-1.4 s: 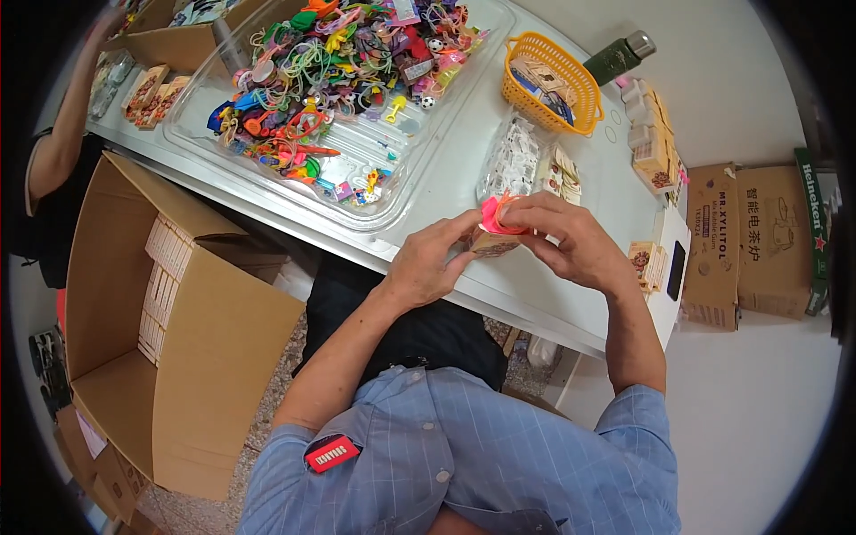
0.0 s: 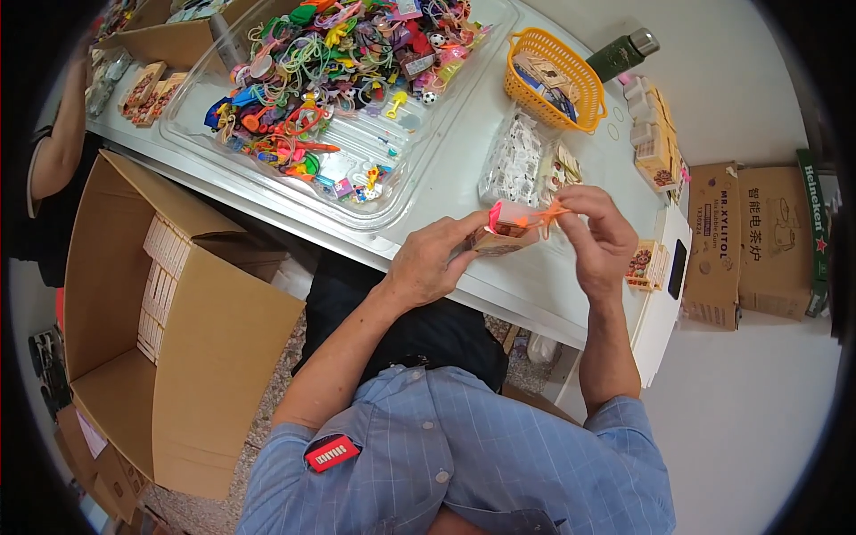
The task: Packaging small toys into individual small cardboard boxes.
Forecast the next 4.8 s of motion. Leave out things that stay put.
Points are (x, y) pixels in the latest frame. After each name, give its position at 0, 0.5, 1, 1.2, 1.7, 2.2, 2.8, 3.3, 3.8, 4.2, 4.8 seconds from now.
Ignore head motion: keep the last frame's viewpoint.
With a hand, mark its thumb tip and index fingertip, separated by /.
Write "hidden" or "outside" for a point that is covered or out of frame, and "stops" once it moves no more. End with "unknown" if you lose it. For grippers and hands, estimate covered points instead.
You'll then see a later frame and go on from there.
orange plastic toy with string: (546, 217) (501, 236) (507, 212) (520, 222) (511, 233) (503, 240) (503, 232) (512, 241) hidden hidden hidden
left hand: (472, 257)/(487, 212) (472, 257)/(487, 212) (473, 257)/(487, 213) (473, 257)/(489, 211) (472, 257)/(489, 212) (472, 258)/(489, 213) (471, 257)/(488, 212) (469, 259)/(493, 219) (489, 246)/(497, 229) stops
right hand: (556, 217)/(558, 206) (519, 218)/(508, 200) (540, 206)/(535, 198) (548, 213)/(546, 205) (522, 232)/(514, 209) (521, 246)/(512, 230) (532, 264)/(526, 231) (542, 238)/(531, 230) (519, 254)/(513, 238) (516, 268)/(513, 249) (513, 259)/(513, 242)

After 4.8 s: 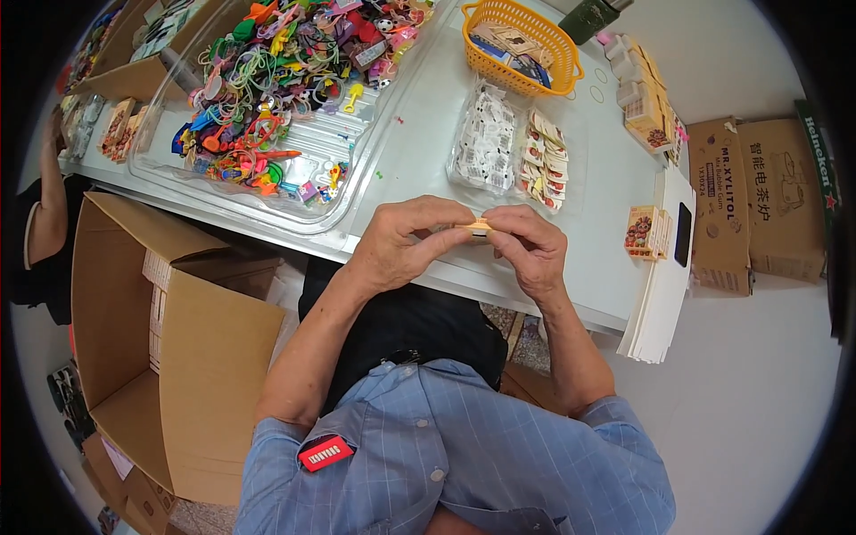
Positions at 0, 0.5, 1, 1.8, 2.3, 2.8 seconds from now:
small printed cardboard box: (476, 230) (474, 231) (485, 250) (655, 232) stops
left hand: (460, 238)/(471, 218) (453, 248)/(465, 230) (456, 247)/(459, 213) (440, 247)/(439, 227) (427, 243)/(428, 228) (453, 252)/(452, 239)
right hand: (492, 241)/(489, 223) (489, 246)/(486, 232) (501, 266)/(528, 220) (592, 202)/(609, 183) (615, 270)/(654, 218) (701, 348)/(701, 344)

